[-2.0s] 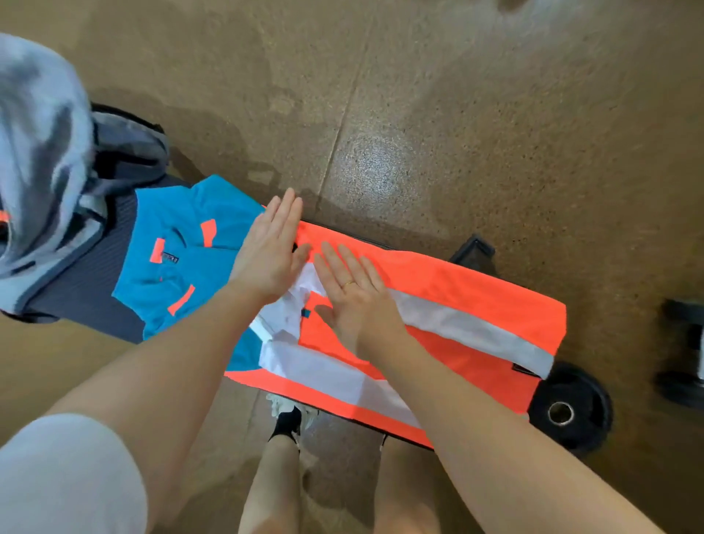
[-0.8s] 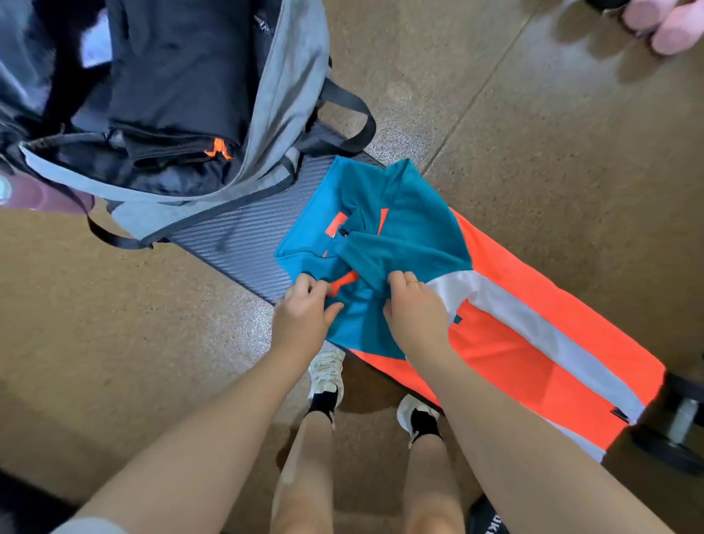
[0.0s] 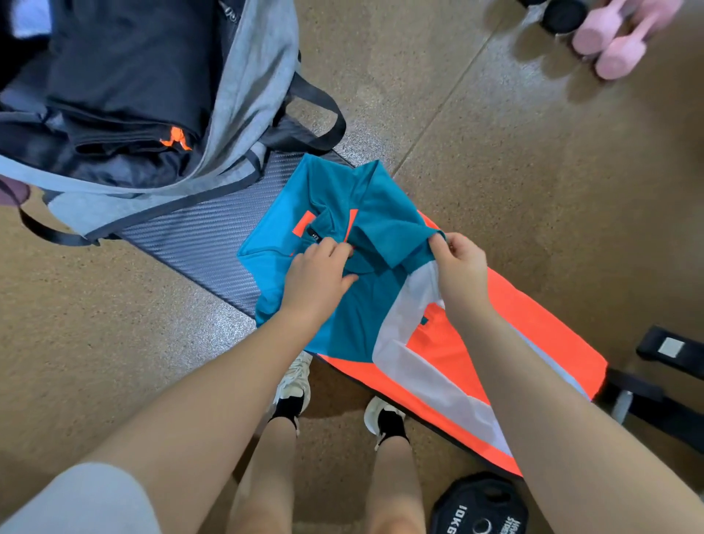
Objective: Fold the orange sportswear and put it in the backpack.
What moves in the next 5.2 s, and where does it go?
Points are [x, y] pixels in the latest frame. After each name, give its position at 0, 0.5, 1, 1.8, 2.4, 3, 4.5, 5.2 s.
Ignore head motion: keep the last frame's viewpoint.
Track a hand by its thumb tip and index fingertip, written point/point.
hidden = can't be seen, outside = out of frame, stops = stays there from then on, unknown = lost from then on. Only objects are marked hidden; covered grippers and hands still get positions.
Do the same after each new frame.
orange and teal sports shirt: [418, 314] [429, 303] [414, 306] [425, 311] [436, 324] [472, 362] [511, 412] [394, 311]
left hand: [354, 272]/[344, 251] [349, 246]/[344, 243] [334, 261]/[344, 238] [345, 282]/[357, 272] [316, 304]/[328, 275] [558, 440]/[553, 424] [600, 518]/[570, 521] [334, 331]/[325, 352]
right hand: [433, 239]/[431, 254] [409, 292]/[406, 292] [409, 241]/[416, 238] [401, 322]/[412, 309] [421, 374]/[424, 384] [640, 453]/[638, 461] [686, 442]/[691, 424] [394, 230]/[400, 238]

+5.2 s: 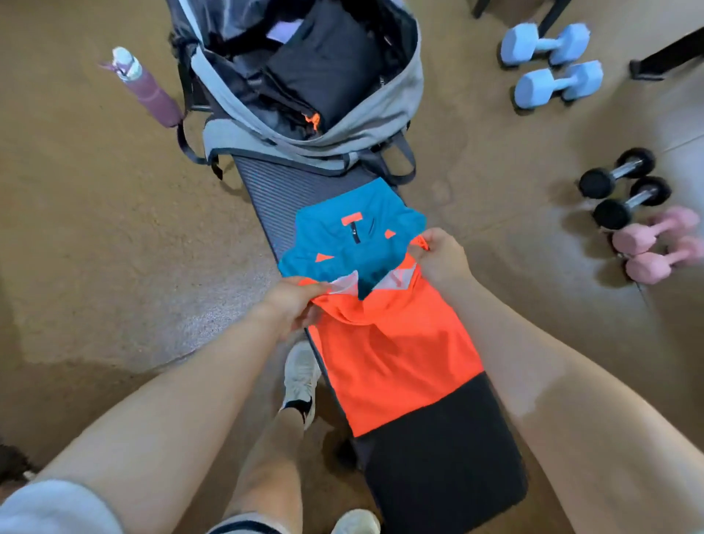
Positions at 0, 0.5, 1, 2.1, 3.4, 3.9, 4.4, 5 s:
orange and teal sports shirt: [380, 314] [368, 301] [369, 297] [370, 286] [360, 277] [377, 297] [418, 375] [400, 328]
left hand: [332, 288]/[320, 291] [285, 258]/[302, 268] [325, 286]/[322, 280] [283, 234]/[280, 231] [332, 348]/[315, 349] [357, 390]/[354, 398] [367, 446]/[355, 443] [336, 294]/[334, 310]
right hand: [412, 247]/[413, 254] [329, 249]/[341, 247] [313, 268]/[322, 273] [410, 187]/[412, 190] [452, 327]/[458, 331] [470, 360]/[473, 366] [529, 415]/[532, 397] [460, 281]/[460, 289]

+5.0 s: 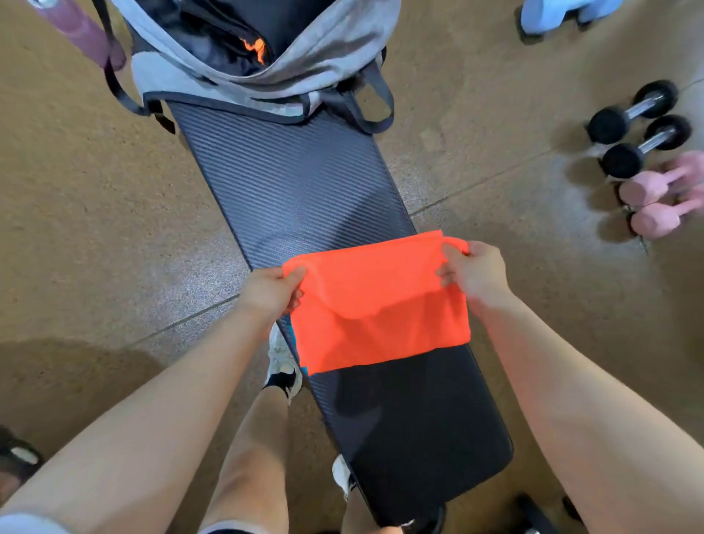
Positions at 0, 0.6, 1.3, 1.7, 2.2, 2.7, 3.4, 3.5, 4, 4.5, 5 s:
orange and teal sports shirt: [377, 303] [372, 297] [369, 291] [381, 332] [355, 300] [353, 296] [375, 293] [372, 297] [360, 303] [361, 310] [330, 384]
left hand: [301, 267]/[298, 287] [361, 334]/[342, 270] [325, 369]/[338, 326] [307, 345]/[314, 323] [293, 239]/[282, 232] [360, 334]/[377, 277] [314, 267]/[317, 251] [306, 253]/[318, 252] [331, 266]/[325, 242] [364, 277]/[358, 257] [304, 400]/[319, 368]
right hand: [445, 248]/[444, 257] [384, 297]/[393, 259] [443, 337]/[424, 308] [452, 348]/[445, 327] [425, 257]/[432, 267] [412, 292]/[424, 294] [359, 290]/[382, 250] [330, 302]/[352, 256] [342, 305]/[368, 262] [400, 304]/[413, 278] [355, 418]/[401, 326]

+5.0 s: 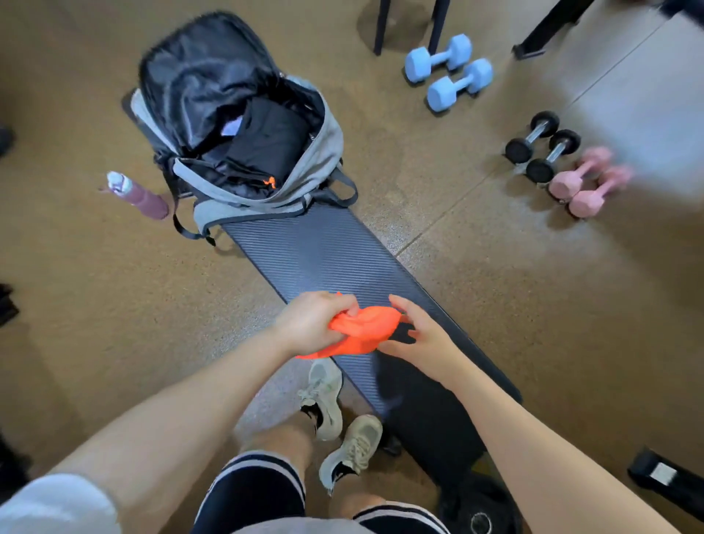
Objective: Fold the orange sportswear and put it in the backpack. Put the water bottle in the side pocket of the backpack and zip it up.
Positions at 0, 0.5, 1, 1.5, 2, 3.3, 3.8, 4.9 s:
orange and teal sports shirt: [357, 330] [224, 229] [186, 119] [259, 133] [269, 137] [262, 154] [262, 154] hidden
gray and black backpack: [240, 132] [240, 132] [240, 132] [240, 132] [240, 132] [248, 137] [204, 84] [240, 133]
left hand: [345, 329]/[349, 321] [202, 206]/[190, 183] [171, 46]/[173, 35] [252, 84]/[252, 76] [218, 133]/[230, 88] [177, 55]/[177, 53] [186, 47]/[197, 42] [47, 80]/[60, 82]
right hand: [375, 346]/[388, 297] [219, 222]/[239, 170] [187, 80]/[214, 75] [276, 101]/[286, 112] [237, 149]/[265, 131] [203, 67]/[201, 68] [190, 9]/[202, 26] [95, 82]/[95, 88]

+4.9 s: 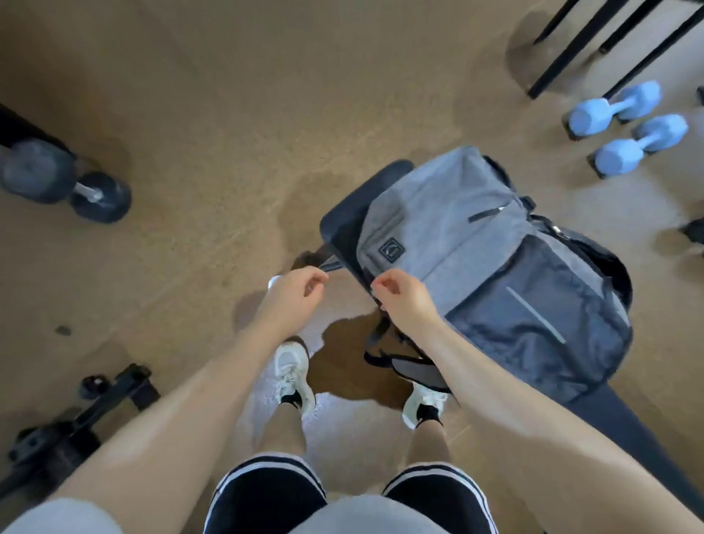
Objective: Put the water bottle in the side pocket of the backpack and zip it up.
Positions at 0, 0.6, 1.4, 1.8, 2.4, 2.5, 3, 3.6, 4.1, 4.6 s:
gray and black backpack: [495, 275] [495, 275] [495, 275] [495, 275] [495, 275] [495, 275] [495, 275] [495, 275] [528, 260] [524, 265]
purple water bottle: [275, 283] [286, 287] [313, 241] [507, 237] [585, 253] [571, 240] [585, 250] [554, 282] [559, 262] [537, 276]
left hand: [321, 283]/[330, 280] [228, 284]/[232, 280] [267, 238]/[273, 211] [481, 261]/[495, 193] [545, 232]/[594, 186] [546, 218]/[600, 175] [567, 178]/[572, 163] [530, 218]/[520, 198] [530, 193]/[525, 194] [525, 210]/[520, 197]
right hand: [379, 284]/[373, 288] [267, 289]/[284, 272] [304, 253]/[325, 220] [568, 283]/[616, 246] [674, 282]/[694, 253] [644, 257]/[663, 233] [583, 227]/[607, 194] [556, 254]/[573, 222] [569, 234]/[587, 199] [544, 254]/[555, 216]

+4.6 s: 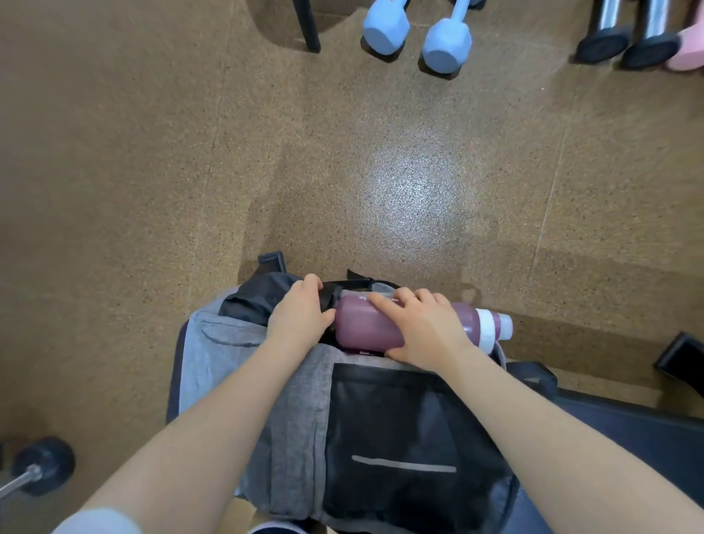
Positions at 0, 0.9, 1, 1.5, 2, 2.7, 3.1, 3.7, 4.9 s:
gray and black backpack: [352, 413] [339, 409] [335, 410] [330, 410] [334, 411] [323, 408] [329, 405] [322, 400] [328, 400]
purple water bottle: [416, 324] [396, 322] [393, 325] [386, 324] [385, 320] [371, 318] [372, 311] [329, 312] [305, 300]
left hand: [330, 305]/[319, 287] [315, 274]/[313, 276] [316, 281]/[312, 284] [327, 287]/[315, 285] [301, 295]/[295, 307] [307, 297]/[296, 308] [295, 287]/[286, 293] [296, 280]/[288, 287] [369, 346]/[367, 335]
right hand: [383, 344]/[367, 285] [355, 330]/[349, 274] [349, 339]/[344, 283] [342, 340]/[346, 289] [373, 344]/[370, 289] [348, 342]/[350, 294] [377, 337]/[387, 273] [340, 322]/[350, 290] [449, 360]/[483, 319]

